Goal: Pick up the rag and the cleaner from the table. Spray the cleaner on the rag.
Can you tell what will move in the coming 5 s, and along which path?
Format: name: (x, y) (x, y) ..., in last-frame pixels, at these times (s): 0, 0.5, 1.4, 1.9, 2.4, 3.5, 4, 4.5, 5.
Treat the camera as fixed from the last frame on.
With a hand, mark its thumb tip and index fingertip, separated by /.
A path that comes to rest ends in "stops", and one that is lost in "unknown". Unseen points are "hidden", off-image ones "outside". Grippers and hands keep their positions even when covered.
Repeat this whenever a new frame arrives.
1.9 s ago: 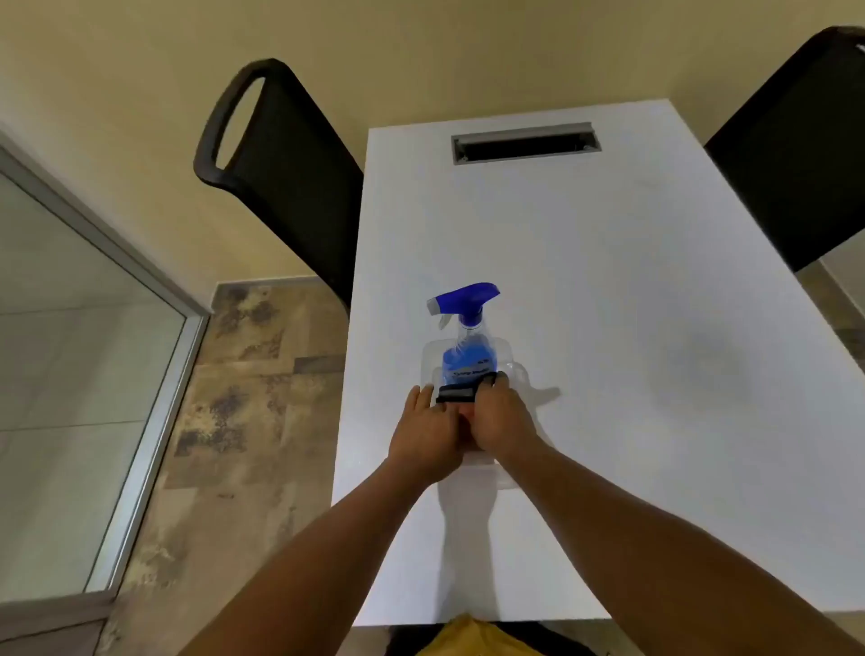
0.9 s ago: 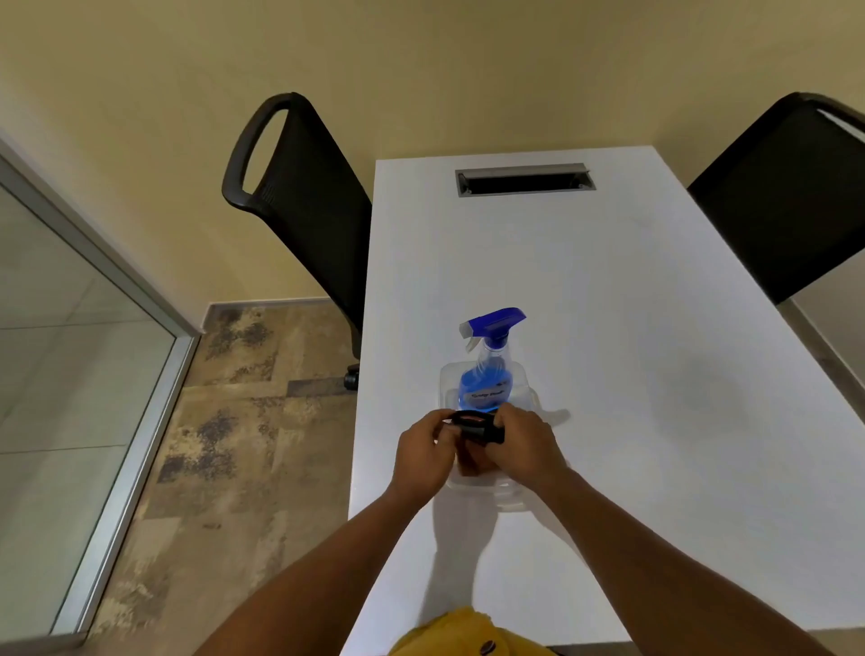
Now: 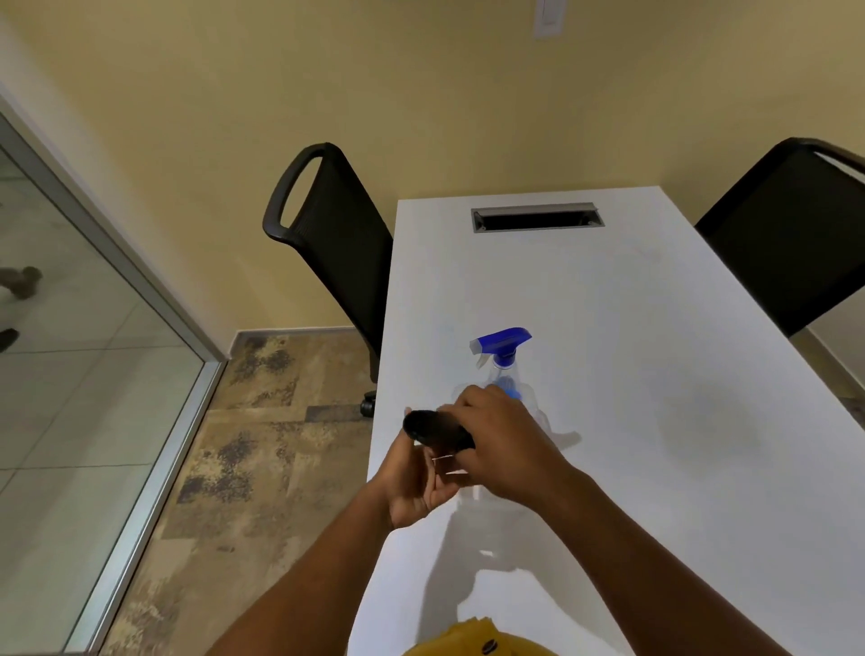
orange rag with black trim: (439, 436) (416, 419) (414, 425) (413, 409) (435, 399) (434, 402) (436, 400) (438, 402) (439, 408)
blue cleaner spray bottle: (503, 377) (503, 377) (492, 389) (514, 416) (538, 468) (542, 482) (564, 518) (571, 520) (556, 473)
left hand: (420, 410)/(473, 443) (417, 397)/(445, 411) (404, 395)/(417, 404) (391, 380)/(416, 386) (412, 366)/(437, 374) (412, 368)/(432, 376) (413, 368)/(433, 375) (417, 368)/(436, 376) (417, 372)/(438, 380)
right hand: (445, 434)/(439, 407) (428, 511)/(415, 447) (486, 374)/(494, 366) (499, 353)/(503, 347) (480, 379)/(487, 395) (479, 388)/(492, 397) (488, 433)/(501, 436) (497, 432)/(510, 437) (485, 381)/(497, 386)

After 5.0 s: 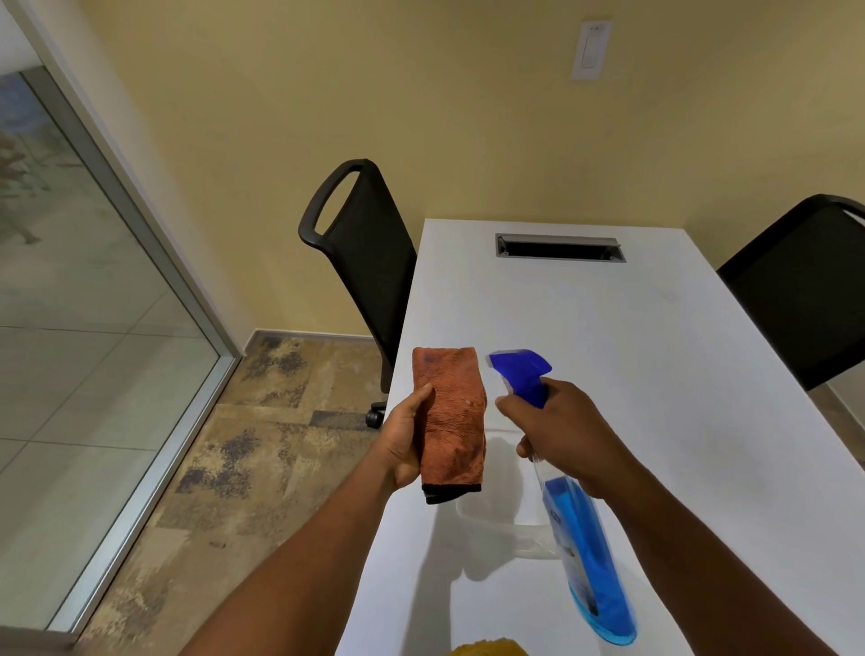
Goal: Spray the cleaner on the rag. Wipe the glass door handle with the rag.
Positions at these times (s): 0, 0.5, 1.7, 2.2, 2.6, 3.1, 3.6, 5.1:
orange rag with black trim: (450, 422) (441, 422) (422, 416) (429, 417) (439, 411) (439, 416) (426, 437) outside
blue cleaner spray bottle: (565, 495) (554, 450) (502, 407) (500, 413) stops
left hand: (433, 384)/(451, 395) (425, 386)/(443, 397) (401, 383)/(421, 387) (410, 385)/(430, 392) (419, 379)/(437, 386) (420, 381)/(437, 390) (400, 405)/(423, 408) outside
right hand: (502, 398)/(512, 404) (520, 366)/(526, 355) (501, 388)/(492, 364) (505, 391)/(494, 367) (506, 396)/(502, 372) (505, 405)/(498, 388) (558, 384)/(569, 385) outside

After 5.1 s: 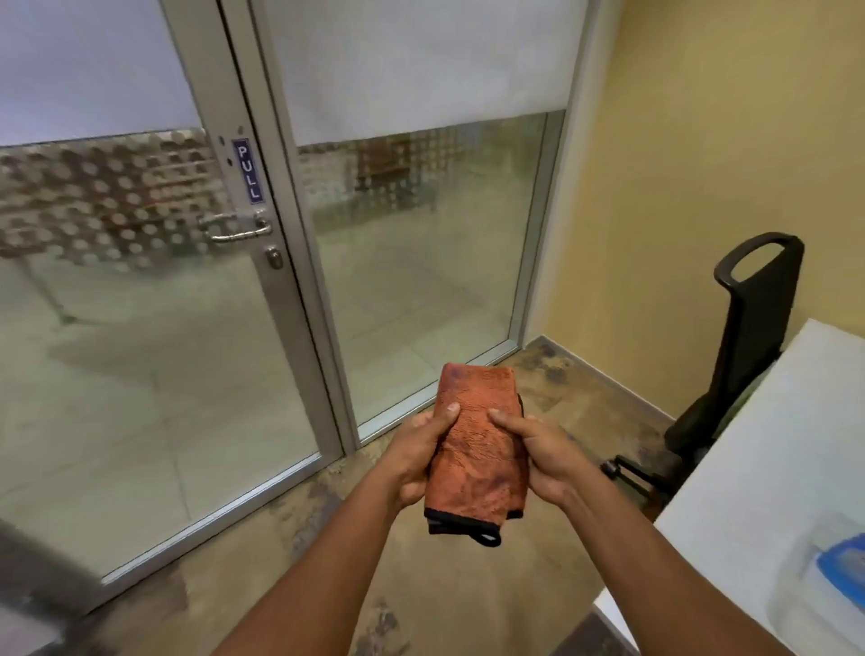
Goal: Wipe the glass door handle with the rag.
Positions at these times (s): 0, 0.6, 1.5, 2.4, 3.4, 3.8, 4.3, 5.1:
orange rag with black trim: (476, 449) (357, 363) (273, 234) (260, 189) (244, 179) (233, 158) (229, 156) (231, 169)
left hand: (461, 409)/(468, 418) (339, 332)/(341, 343) (264, 201)/(267, 203) (203, 85)/(211, 70) (195, 96)/(208, 55) stops
right hand: (482, 417)/(475, 420) (357, 332)/(353, 343) (281, 208)/(268, 214) (268, 158)/(269, 170) (249, 164)/(247, 160) (231, 136)/(238, 137) (235, 139)/(234, 134) (239, 145)/(233, 146)

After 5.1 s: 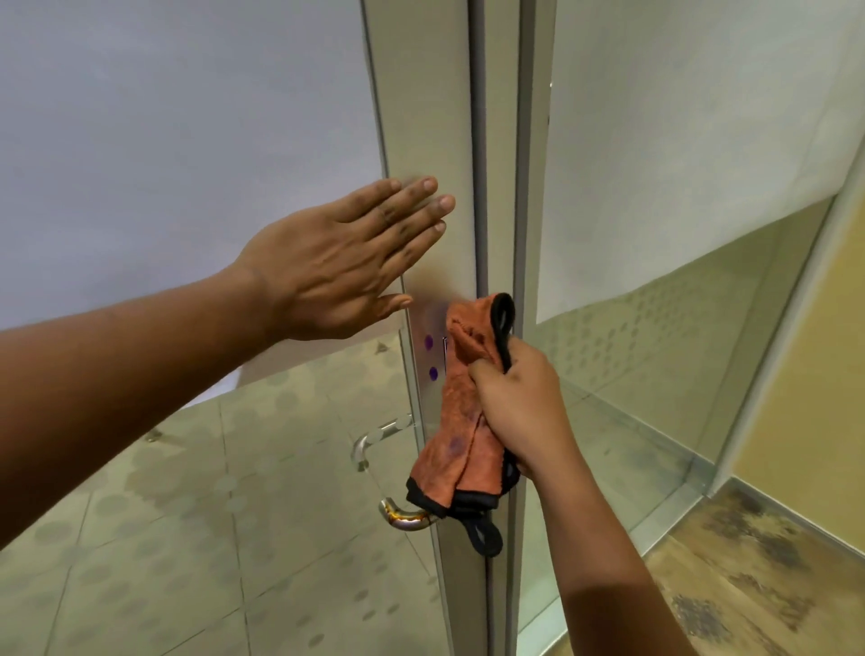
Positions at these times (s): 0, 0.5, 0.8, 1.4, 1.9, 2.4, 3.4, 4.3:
orange rag with black trim: (462, 413) (483, 443) (458, 418) (473, 449) (434, 437) (472, 446) (459, 414) (418, 445)
right hand: (477, 362)/(465, 365) (494, 394)/(476, 402) (466, 362)/(438, 346) (485, 390)/(465, 391) (444, 383)/(429, 342) (492, 396)/(474, 403) (483, 372)/(463, 372) (439, 441)/(431, 420)

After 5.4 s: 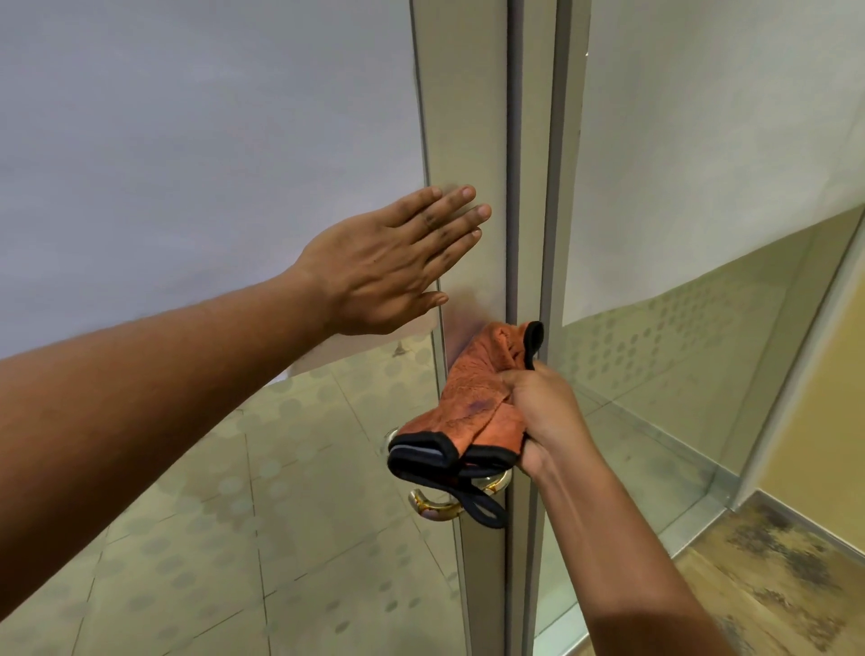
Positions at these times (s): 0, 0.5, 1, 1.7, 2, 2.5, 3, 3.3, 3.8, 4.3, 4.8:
orange rag with black trim: (470, 410) (498, 451) (496, 417) (584, 441) (517, 459) (502, 496) (495, 513) (495, 524) (516, 497) (496, 521) (481, 536)
right hand: (492, 392)/(480, 363) (508, 411)/(470, 397) (502, 362)/(463, 332) (573, 394)/(531, 389) (513, 439)/(476, 422) (487, 467)/(466, 463) (487, 470)/(486, 478) (507, 497)/(495, 494) (502, 466)/(490, 459) (501, 495)/(487, 485) (494, 504)/(479, 497)

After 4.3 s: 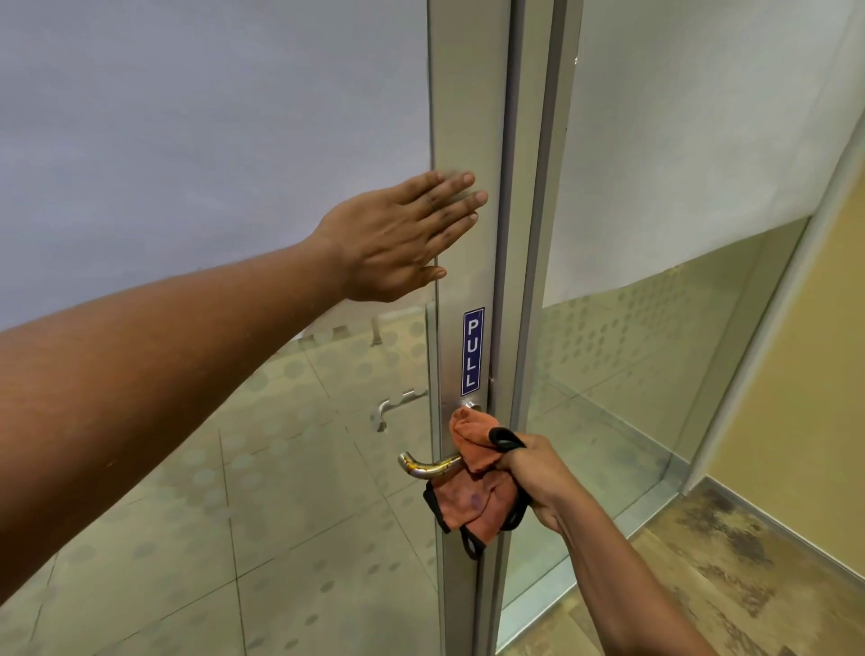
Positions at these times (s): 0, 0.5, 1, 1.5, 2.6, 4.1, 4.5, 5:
orange rag with black trim: (478, 479) (464, 490) (479, 482) (436, 506) (432, 507) (432, 544) (416, 549) (448, 483)
right hand: (483, 456)/(471, 448) (477, 463)/(464, 457) (484, 456)/(474, 449) (455, 495)/(432, 480) (447, 489)/(437, 478) (457, 528)/(445, 503) (432, 515)/(417, 499) (450, 497)/(413, 480)

